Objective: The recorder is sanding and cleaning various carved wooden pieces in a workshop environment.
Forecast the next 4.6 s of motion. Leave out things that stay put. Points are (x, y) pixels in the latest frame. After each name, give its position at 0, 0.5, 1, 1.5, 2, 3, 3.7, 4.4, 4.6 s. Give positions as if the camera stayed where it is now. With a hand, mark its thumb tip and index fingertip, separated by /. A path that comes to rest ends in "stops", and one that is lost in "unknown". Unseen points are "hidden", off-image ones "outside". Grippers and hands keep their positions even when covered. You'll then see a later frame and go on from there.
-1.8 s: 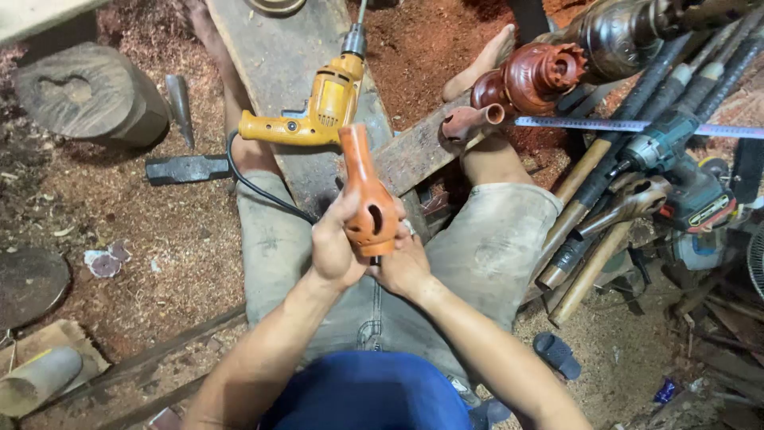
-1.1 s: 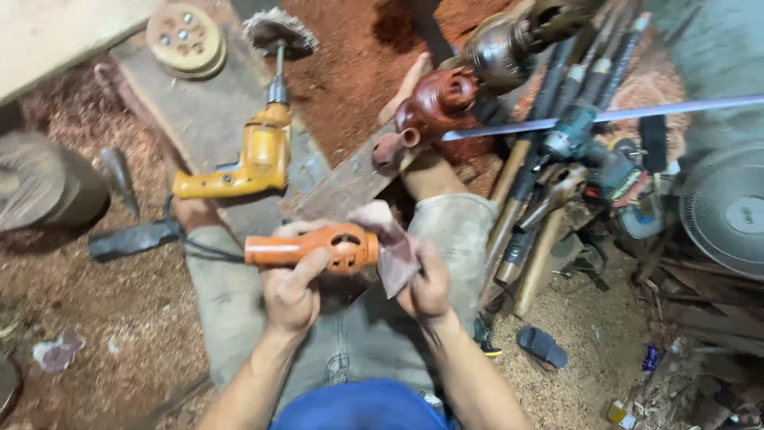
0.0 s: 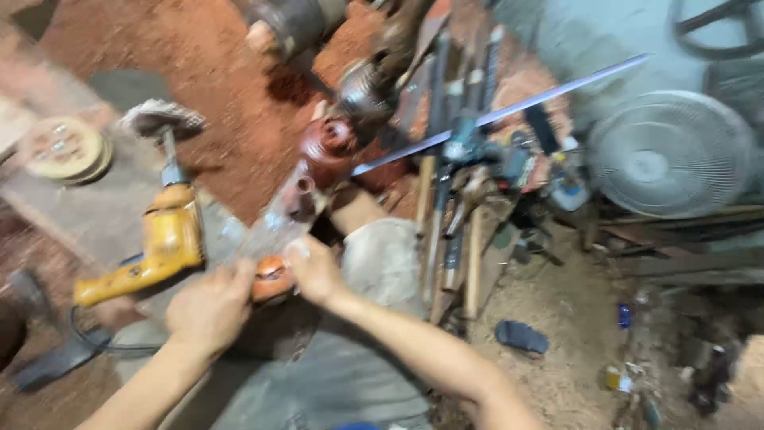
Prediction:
carved orange wooden lamp chimney: (265, 279) (280, 347) (304, 326) (292, 390) (277, 325) (314, 325) (356, 335) (311, 279) (294, 250)
folded sandpaper sheet with pale backing: (298, 251) (333, 305) (326, 309) (302, 357) (294, 300) (289, 281) (370, 280) (307, 241) (310, 207)
left hand: (240, 291)/(241, 277) (282, 405)/(298, 361) (300, 365)/(306, 339) outside/(319, 404) (285, 357)/(292, 324) (315, 372)/(343, 327) (354, 370)/(351, 362) (340, 314)/(335, 297) (291, 259)/(291, 245)
right hand: (292, 250)/(291, 250) (346, 312)/(325, 278) (323, 298)/(319, 289) (311, 400)/(311, 367) (288, 300)/(303, 303) (344, 287)/(253, 276) (300, 265)/(298, 231) (293, 263)/(279, 233) (276, 212)/(307, 182)

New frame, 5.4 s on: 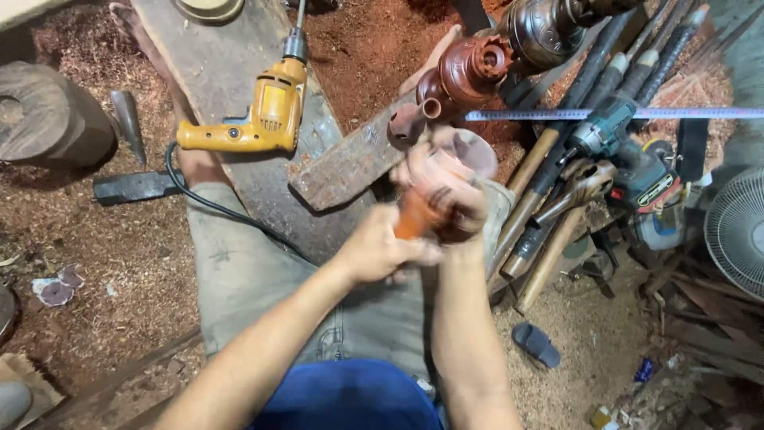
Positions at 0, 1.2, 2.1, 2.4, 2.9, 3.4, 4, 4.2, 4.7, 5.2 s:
carved orange wooden lamp chimney: (418, 210) (416, 231) (404, 185) (432, 214) (437, 187) (453, 248) (426, 259) (420, 264) (421, 265) (440, 240)
folded sandpaper sheet with pale backing: (463, 161) (463, 183) (452, 140) (485, 162) (505, 189) (484, 223) (462, 229) (453, 236) (451, 237) (481, 236)
left hand: (426, 247)/(419, 230) (412, 286)/(423, 254) (404, 207)/(402, 184) (425, 267)/(424, 241) (413, 213)/(407, 183) (437, 255)/(447, 236) (422, 241)/(437, 229) (424, 239)/(438, 232) (427, 236)/(442, 224) (418, 242)/(425, 229)
right hand: (435, 174)/(429, 133) (467, 231)/(435, 183) (405, 144)/(420, 142) (496, 183)/(474, 165) (492, 188)/(509, 170) (485, 244)/(501, 221) (455, 250)/(445, 237) (462, 255)/(453, 241) (452, 263)/(448, 244) (506, 239)/(499, 228)

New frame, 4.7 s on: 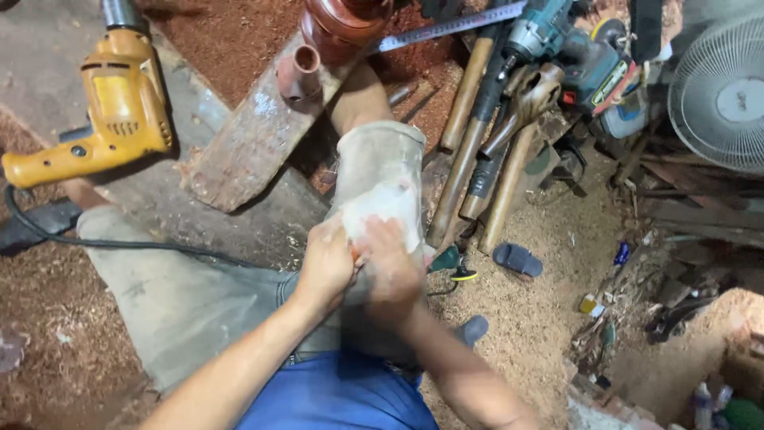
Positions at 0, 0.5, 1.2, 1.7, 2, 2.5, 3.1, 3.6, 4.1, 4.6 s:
carved orange wooden lamp chimney: (357, 251) (371, 217) (373, 214) (354, 237) (372, 202) (361, 223) (374, 221) (355, 234) (349, 234) (374, 212)
folded sandpaper sheet with pale backing: (382, 211) (424, 192) (412, 180) (395, 193) (378, 215) (397, 180) (400, 180) (382, 203) (380, 186) (397, 167)
left hand: (354, 217)/(371, 196) (344, 229)/(354, 207) (359, 232)/(367, 192) (345, 223)/(365, 195) (337, 219)/(354, 203) (342, 221)/(362, 212) (362, 234)/(364, 199) (347, 222)/(357, 196) (338, 222)/(350, 201) (346, 228)/(358, 208)
right hand: (389, 242)/(380, 221) (450, 190)/(441, 178) (399, 224)/(386, 188) (368, 234)/(361, 211) (342, 264)/(330, 234) (375, 218)/(373, 188) (407, 213)/(389, 190) (375, 244)/(361, 227) (399, 209)/(378, 189) (405, 203)/(391, 180)

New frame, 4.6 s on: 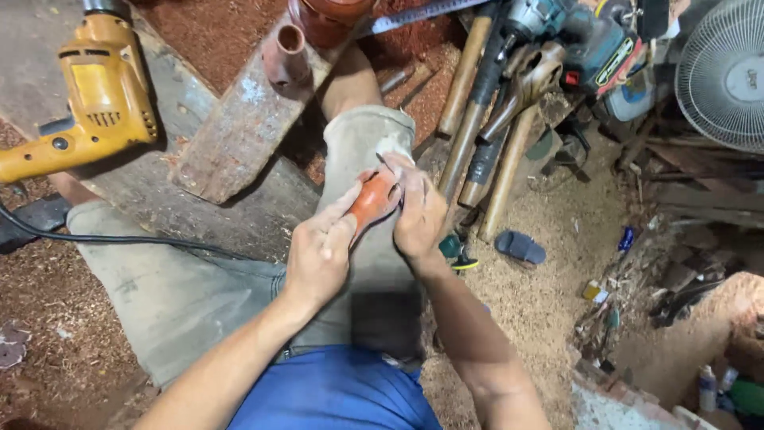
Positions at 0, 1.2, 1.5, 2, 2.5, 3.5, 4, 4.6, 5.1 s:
folded sandpaper sheet with pale backing: (395, 154) (398, 145) (398, 166) (381, 191) (402, 157) (406, 180) (393, 171) (399, 138) (389, 152)
left hand: (343, 217)/(355, 196) (329, 195)/(343, 194) (351, 223)/(353, 210) (351, 223)/(351, 217) (342, 220)/(347, 212) (357, 235)/(353, 224) (342, 209)/(352, 215) (353, 217)/(348, 213) (363, 216)/(342, 216)
right hand: (404, 191)/(389, 167) (406, 181)/(392, 162) (418, 183)/(404, 164) (391, 221)/(381, 199) (421, 182)/(407, 165) (414, 201)/(403, 180) (373, 229)/(354, 220) (398, 189)/(390, 168) (380, 210)/(373, 192)

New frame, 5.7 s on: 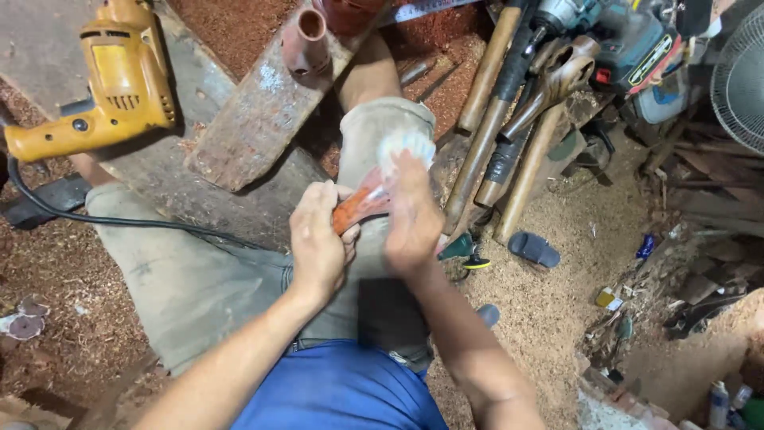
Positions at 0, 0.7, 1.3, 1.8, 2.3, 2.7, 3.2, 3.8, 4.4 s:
carved orange wooden lamp chimney: (363, 201) (380, 203) (386, 207) (390, 210) (396, 203) (385, 210) (387, 221) (386, 211) (375, 226)
folded sandpaper sheet with pale backing: (406, 153) (415, 155) (399, 186) (415, 168) (425, 158) (417, 171) (426, 178) (414, 160) (441, 196)
left hand: (329, 191)/(347, 206) (349, 205)/(355, 208) (357, 211)/(358, 213) (374, 222)/(370, 225) (367, 223)/(363, 223) (364, 228)/(360, 230) (385, 232)/(375, 219) (367, 231)/(365, 219) (344, 200)/(348, 196)
right hand: (407, 195)/(397, 169) (400, 207)/(387, 193) (394, 236)/(386, 216) (431, 200)/(418, 176) (423, 205)/(414, 185) (427, 209)/(422, 179) (425, 227)/(413, 210) (429, 199)/(415, 176) (461, 198)/(445, 184)

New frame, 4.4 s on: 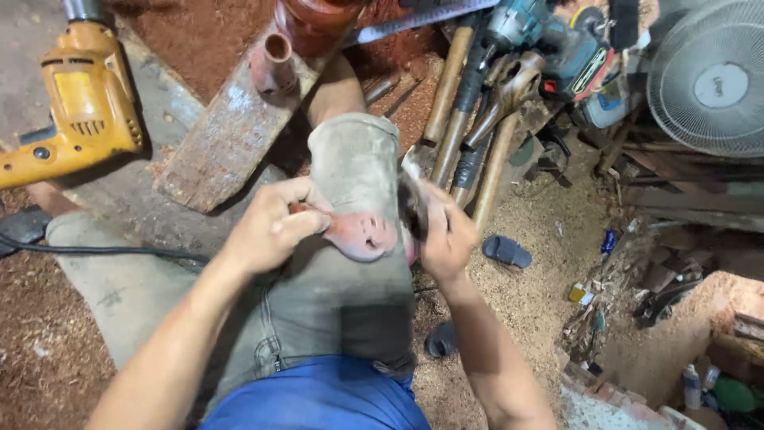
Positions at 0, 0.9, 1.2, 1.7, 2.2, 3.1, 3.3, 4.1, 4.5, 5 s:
carved orange wooden lamp chimney: (352, 233) (323, 249) (301, 221) (251, 216) (239, 249) (218, 261) (220, 283) (218, 260) (177, 210) (169, 245)
folded sandpaper sheet with pale backing: (413, 201) (360, 257) (317, 254) (268, 208) (267, 220) (239, 264) (269, 293) (277, 276) (236, 195) (188, 245)
left hand: (320, 209)/(324, 206) (340, 296)/(354, 230) (327, 300)/(326, 219) (238, 218)/(239, 189) (237, 270)/(233, 246) (234, 294)/(221, 262) (198, 256)/(189, 234) (180, 249)/(172, 225) (146, 249)/(120, 190) (174, 258)/(146, 237)
right hand: (431, 202)/(416, 190) (382, 291)/(361, 261) (342, 259)/(317, 221) (276, 202)/(280, 179) (273, 168)/(277, 159) (265, 246)/(239, 228) (231, 322)/(177, 257) (253, 304)/(210, 273) (242, 190)/(233, 177) (200, 243)/(180, 205)

